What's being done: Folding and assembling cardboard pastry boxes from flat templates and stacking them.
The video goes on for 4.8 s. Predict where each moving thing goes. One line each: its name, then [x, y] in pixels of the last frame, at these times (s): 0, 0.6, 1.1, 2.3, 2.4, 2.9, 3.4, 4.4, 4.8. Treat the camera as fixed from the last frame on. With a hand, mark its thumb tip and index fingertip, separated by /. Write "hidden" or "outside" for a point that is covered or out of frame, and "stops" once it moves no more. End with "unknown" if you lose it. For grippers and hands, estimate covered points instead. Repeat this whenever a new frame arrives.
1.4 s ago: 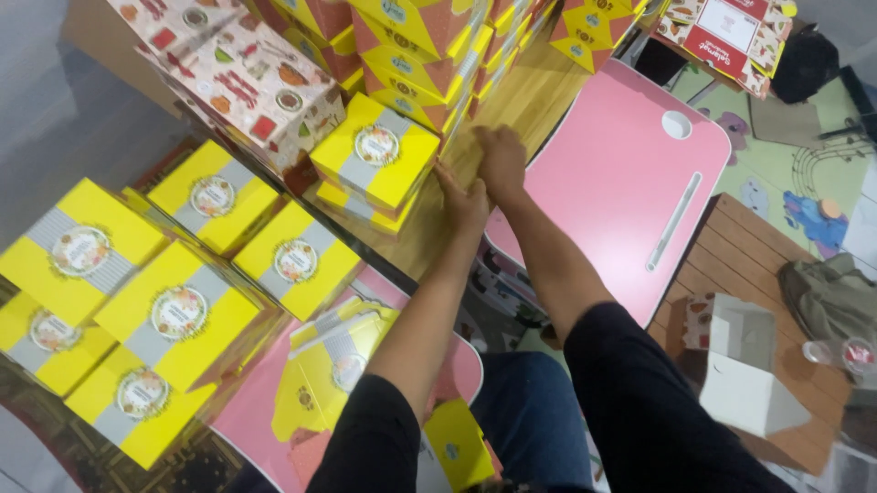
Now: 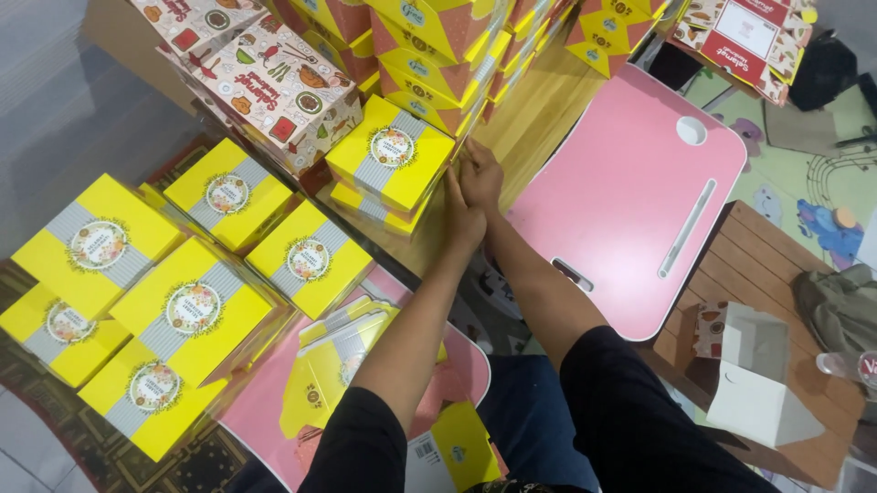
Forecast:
tall stack of yellow pastry boxes: [432, 58] [435, 60] [440, 66] [493, 87] [498, 90] [518, 97] [519, 102] [508, 95] [509, 89]
second tall stack of yellow pastry boxes: [510, 48] [510, 48] [543, 58] [593, 72] [600, 72] [620, 81] [623, 85] [609, 77] [607, 67]
left hand: [474, 209]/[451, 163] [473, 226]/[453, 169] [480, 215]/[449, 172] [510, 231]/[479, 182] [516, 236]/[483, 188] [530, 242]/[498, 197] [521, 219]/[465, 180] [505, 203]/[459, 165] [506, 201]/[461, 168]
right hand: [462, 157]/[466, 139] [464, 170]/[464, 146] [488, 130]/[487, 99] [530, 165]/[529, 137] [531, 174]/[534, 140] [548, 173]/[550, 147] [560, 169]/[601, 130] [553, 137]/[591, 103] [548, 132]/[579, 100]

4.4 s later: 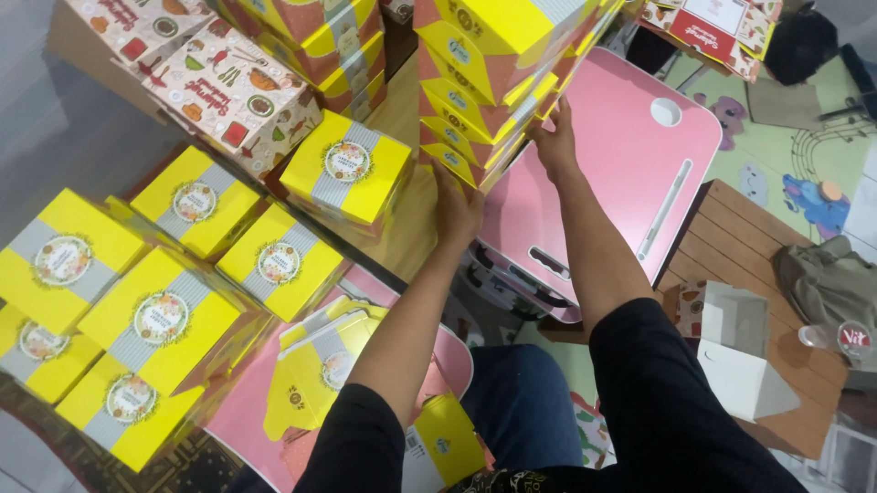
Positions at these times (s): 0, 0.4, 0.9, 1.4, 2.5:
tall stack of yellow pastry boxes: [482, 85] [483, 78] [508, 103] stops
second tall stack of yellow pastry boxes: [575, 62] [572, 52] [589, 85] [589, 85] hidden
flat yellow and pink box template: [422, 452] [422, 452] [422, 452] outside [386, 455]
left hand: [481, 193]/[433, 157] [482, 191]/[435, 159] [480, 277]/[428, 240] outside outside
right hand: [530, 125]/[566, 90] [524, 120]/[553, 87] [550, 209]/[574, 182] [458, 475]/[451, 442] [418, 481]/[428, 428]

